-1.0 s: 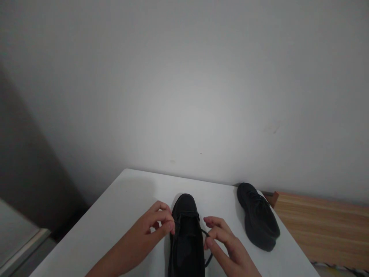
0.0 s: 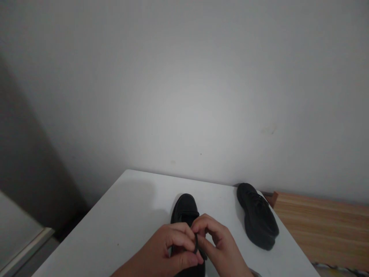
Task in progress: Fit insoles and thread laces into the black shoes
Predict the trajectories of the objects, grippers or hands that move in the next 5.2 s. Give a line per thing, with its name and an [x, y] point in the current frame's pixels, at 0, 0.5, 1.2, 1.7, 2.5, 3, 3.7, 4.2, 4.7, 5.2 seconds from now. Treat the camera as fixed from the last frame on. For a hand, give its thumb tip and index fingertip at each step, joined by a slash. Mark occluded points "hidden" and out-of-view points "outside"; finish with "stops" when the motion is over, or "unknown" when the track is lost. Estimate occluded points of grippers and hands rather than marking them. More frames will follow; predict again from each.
black shoelace: [196, 239] [187, 215] [187, 219] [189, 219] [190, 218] [190, 218] [191, 217] [192, 219] [190, 223] [191, 222]
left hand: [203, 255]/[203, 269] [148, 196]/[150, 187] [152, 203]/[154, 199] [173, 222]/[175, 226] [174, 223]/[176, 228] [177, 222]/[180, 227] [183, 225]/[187, 229] [187, 224]/[191, 230] [175, 214]/[175, 218] [183, 231]/[177, 247]
right hand: [192, 235]/[193, 238] [235, 209]/[233, 202] [223, 213]/[219, 216] [213, 223]/[211, 226] [205, 225]/[202, 226] [206, 225]/[199, 226] [205, 230]/[194, 226] [198, 221]/[192, 226] [217, 208]/[217, 215] [205, 221]/[205, 232]

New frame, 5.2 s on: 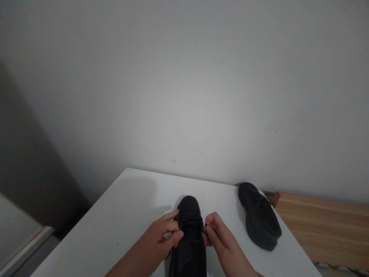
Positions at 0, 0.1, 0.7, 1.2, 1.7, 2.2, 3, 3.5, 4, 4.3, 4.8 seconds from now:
left hand: [184, 232]/[178, 249] [185, 236]/[177, 252] [187, 230]/[176, 249] [183, 225]/[181, 243] [204, 245]/[198, 268] [182, 213]/[187, 209] [173, 225]/[175, 230] [169, 229]/[173, 236] [171, 231]/[174, 237] [174, 231]/[178, 236] [175, 231]/[179, 236]
right hand: [206, 222]/[207, 234] [205, 223]/[204, 234] [211, 221]/[207, 227] [219, 225]/[213, 225] [206, 230]/[193, 223] [217, 213]/[211, 214] [211, 230]/[205, 228] [208, 231]/[209, 238] [208, 231]/[208, 238] [206, 228]/[207, 234] [207, 231]/[206, 237]

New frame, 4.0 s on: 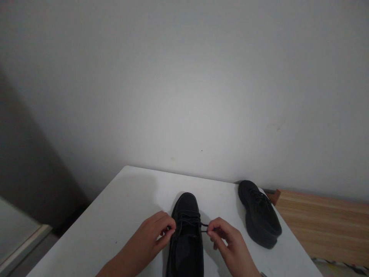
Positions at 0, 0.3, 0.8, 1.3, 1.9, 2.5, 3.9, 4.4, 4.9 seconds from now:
left hand: [169, 229]/[173, 235] [173, 229]/[176, 235] [173, 229]/[177, 235] [175, 229]/[181, 235] [180, 235]/[185, 240] [187, 218]/[190, 230] [197, 217]/[197, 226] [194, 219]/[194, 222] [194, 222]/[190, 226]
right hand: [208, 230]/[207, 236] [205, 226]/[206, 233] [207, 229]/[206, 235] [205, 232]/[199, 234] [201, 239]/[193, 240] [214, 212]/[210, 221] [192, 215]/[190, 217] [195, 209]/[190, 207] [194, 221]/[196, 231]

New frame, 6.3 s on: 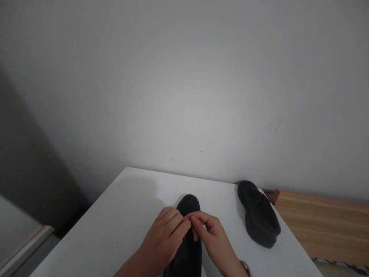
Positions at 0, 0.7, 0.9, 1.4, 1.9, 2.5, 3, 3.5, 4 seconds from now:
black shoelace: [191, 222] [189, 226] [190, 226] [198, 223] [195, 222] [197, 230] [195, 232] [194, 223] [192, 224]
left hand: [188, 228]/[192, 227] [173, 227]/[168, 232] [175, 220]/[179, 225] [199, 226]/[194, 221] [195, 225]/[195, 233] [194, 232]/[191, 233] [188, 234]/[194, 241] [198, 234]/[199, 238] [193, 233]/[196, 232]
right hand: [189, 215]/[183, 221] [208, 227]/[206, 232] [207, 228]/[205, 232] [205, 227]/[202, 232] [195, 227]/[193, 219] [206, 241]/[199, 243] [198, 239]/[196, 220] [197, 224]/[192, 224] [194, 225]/[191, 227]

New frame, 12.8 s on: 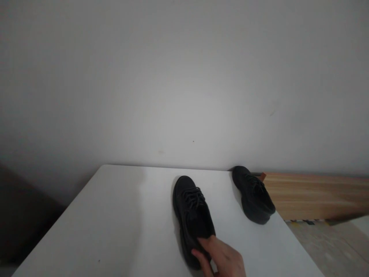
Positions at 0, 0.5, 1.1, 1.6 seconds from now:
black leather shoe: [193, 219] [184, 223] [170, 229] [174, 216]
black shoelace: [194, 199] [194, 199] [176, 215] [174, 206]

